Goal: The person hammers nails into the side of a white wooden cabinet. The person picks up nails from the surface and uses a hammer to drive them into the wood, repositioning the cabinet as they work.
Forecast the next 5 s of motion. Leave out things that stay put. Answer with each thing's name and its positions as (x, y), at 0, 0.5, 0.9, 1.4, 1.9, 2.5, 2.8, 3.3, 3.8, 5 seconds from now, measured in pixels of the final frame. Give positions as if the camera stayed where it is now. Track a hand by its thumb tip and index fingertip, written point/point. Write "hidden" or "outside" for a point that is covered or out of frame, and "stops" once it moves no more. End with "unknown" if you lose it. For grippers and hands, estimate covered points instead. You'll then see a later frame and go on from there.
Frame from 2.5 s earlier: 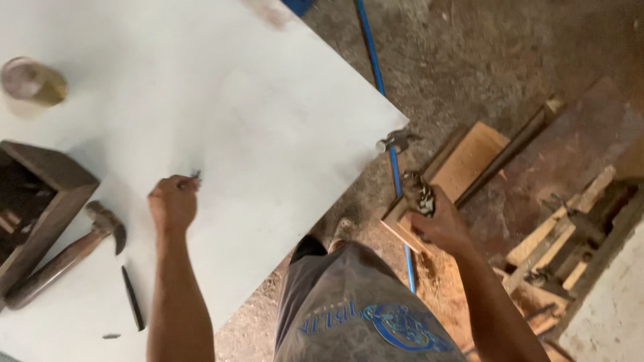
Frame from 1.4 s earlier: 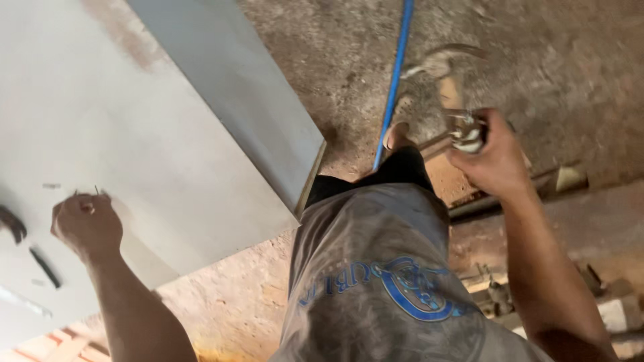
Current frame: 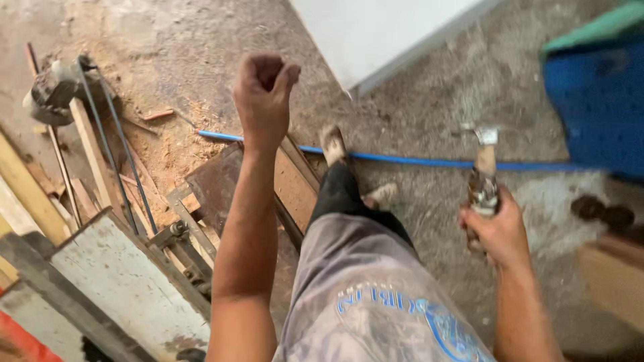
claw hammer with taped handle: (484, 181) (500, 165) (454, 112) (431, 91) (406, 74) (401, 76) (404, 78) (411, 68) (390, 76) (368, 101)
left hand: (293, 75)/(282, 68) (333, 74)/(331, 67) (352, 61)/(350, 55) (349, 63)/(347, 58) (354, 72)/(345, 49) (351, 73)/(344, 54) (348, 70)/(339, 46) (343, 43)/(312, 11) (342, 38)/(312, 4) (346, 126)/(329, 81)
right hand: (463, 217)/(473, 201) (459, 204)/(484, 179) (443, 164)/(470, 124) (430, 142)/(458, 88) (416, 129)/(433, 54) (417, 132)/(436, 47) (418, 127)/(435, 46) (414, 128)/(440, 58) (412, 128)/(423, 50) (397, 147)/(391, 78)

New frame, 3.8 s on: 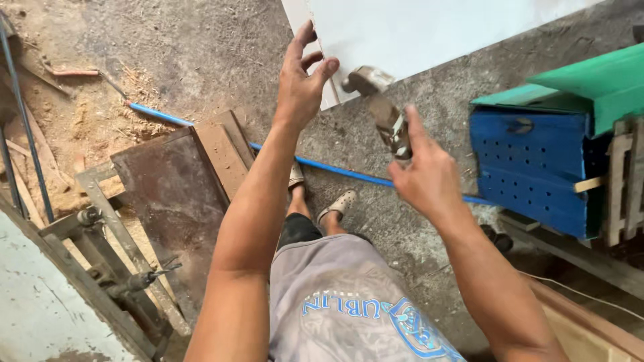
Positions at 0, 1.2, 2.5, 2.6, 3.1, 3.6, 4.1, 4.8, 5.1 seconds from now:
claw hammer with taped handle: (385, 113) (362, 130) (474, 171) (479, 162) (459, 133) (448, 106) (438, 68) (447, 51) (466, 46)
left hand: (334, 66)/(310, 28) (325, 147)/(316, 103) outside (332, 23)/(336, 17) (354, 40)/(356, 33) (354, 45)/(356, 44) (355, 48)/(353, 36) (349, 56)/(343, 15) (326, 48)/(321, 1)
right hand: (396, 160)/(420, 98) (379, 175)/(391, 115) (460, 207)/(489, 169) (461, 201)/(487, 163) (442, 177)/(472, 133) (433, 158)/(461, 103) (428, 125)/(465, 54) (439, 111)/(485, 40) (459, 107)/(512, 29)

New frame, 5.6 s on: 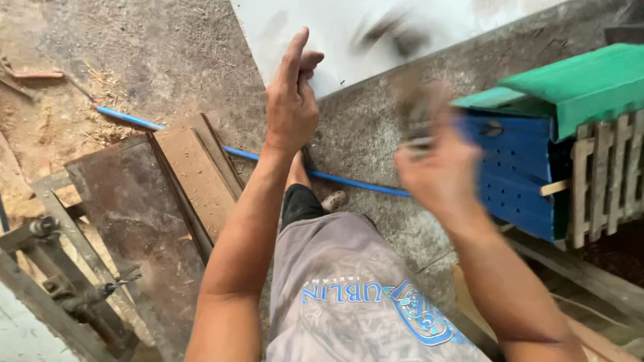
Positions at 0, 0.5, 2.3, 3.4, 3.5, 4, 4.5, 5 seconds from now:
claw hammer with taped handle: (411, 96) (383, 95) (437, 176) (446, 99) (451, 81) (416, 76) (434, 69) (482, 53)
right hand: (395, 146)/(425, 81) (404, 146)/(430, 81) (417, 210)/(444, 176) (422, 152)/(469, 101) (424, 140)/(479, 83) (418, 136)/(459, 68) (436, 134)/(481, 67) (444, 122)/(500, 57)

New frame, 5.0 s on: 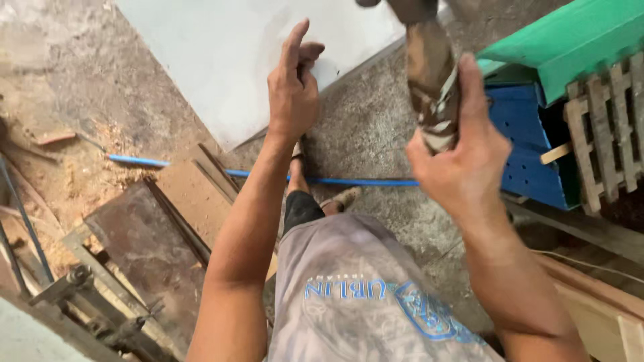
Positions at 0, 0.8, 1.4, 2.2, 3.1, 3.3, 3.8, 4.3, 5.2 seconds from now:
claw hammer with taped handle: (431, 70) (374, 90) (389, 78) (360, 84) (410, 180) (429, 197) (434, 174) (450, 164) (424, 53)
left hand: (302, 71)/(305, 23) (297, 68)/(303, 15) (290, 67)/(296, 16) (283, 62)/(286, 7) outside outside (346, 35)/(349, 30) (362, 35)/(364, 31) (362, 35)/(358, 13)
right hand: (412, 137)/(445, 74) (391, 141)/(410, 77) (392, 138)/(416, 79) (382, 138)/(391, 74) (421, 217)/(432, 169) (431, 233)/(447, 194) (437, 213)/(453, 171) (442, 208)/(462, 167) (433, 109)/(465, 35)

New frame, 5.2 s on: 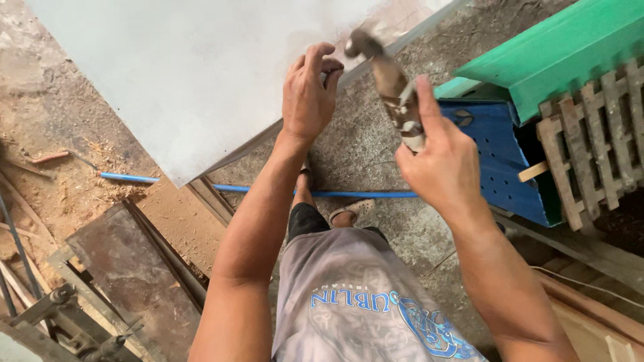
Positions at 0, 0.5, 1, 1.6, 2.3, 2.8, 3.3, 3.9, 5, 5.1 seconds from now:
claw hammer with taped handle: (393, 88) (406, 72) (390, 90) (405, 79) (382, 100) (396, 133) (427, 198) (433, 205) (445, 197) (449, 193)
small nail: hidden hidden hidden hidden hidden hidden hidden outside (424, 43) (425, 46)
left hand: (337, 67)/(332, 48) (336, 69)/(330, 49) (316, 71)/(306, 15) (309, 73)/(302, 23) (313, 81)/(321, 43) outside unknown
right hand: (406, 140)/(429, 74) (406, 140)/(437, 75) (415, 142)/(426, 68) (406, 145)/(435, 79) (397, 153)/(412, 91) (405, 178)/(420, 123) (421, 231)/(450, 193) (430, 236)/(455, 201) (438, 232)/(463, 193) (441, 228)/(468, 189)

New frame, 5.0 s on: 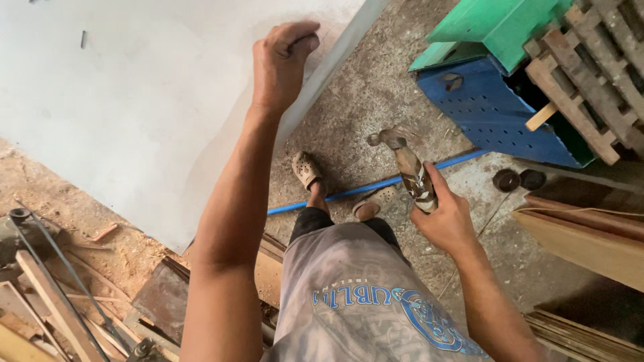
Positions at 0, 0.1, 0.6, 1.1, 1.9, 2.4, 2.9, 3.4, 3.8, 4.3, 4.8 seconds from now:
claw hammer with taped handle: (412, 169) (413, 164) (418, 112) (402, 71) (385, 51) (364, 61) (380, 49) (346, 63) (318, 72) (298, 74) (389, 110)
small nail: (316, 33) (319, 35) (322, 41) (323, 39) (323, 45) (318, 47) (313, 49) hidden hidden hidden hidden
left hand: (312, 37)/(315, 28) (315, 37)/(316, 32) (321, 35)/(320, 32) (323, 39)/(322, 21) (320, 50)/(316, 11) (296, 29)/outside (282, 30)/outside (280, 21)/outside (311, 101)/(310, 81) (283, 119)/(278, 85) (100, 64)/(74, 44)
right hand: (415, 206)/(429, 159) (415, 201)/(430, 154) (413, 161)/(438, 106) (402, 129)/(428, 63) (388, 108)/(409, 40) (389, 109)/(397, 32) (380, 103)/(399, 40) (373, 109)/(376, 42) (355, 123)/(342, 57) (335, 125)/(313, 63) (399, 155)/(408, 100)

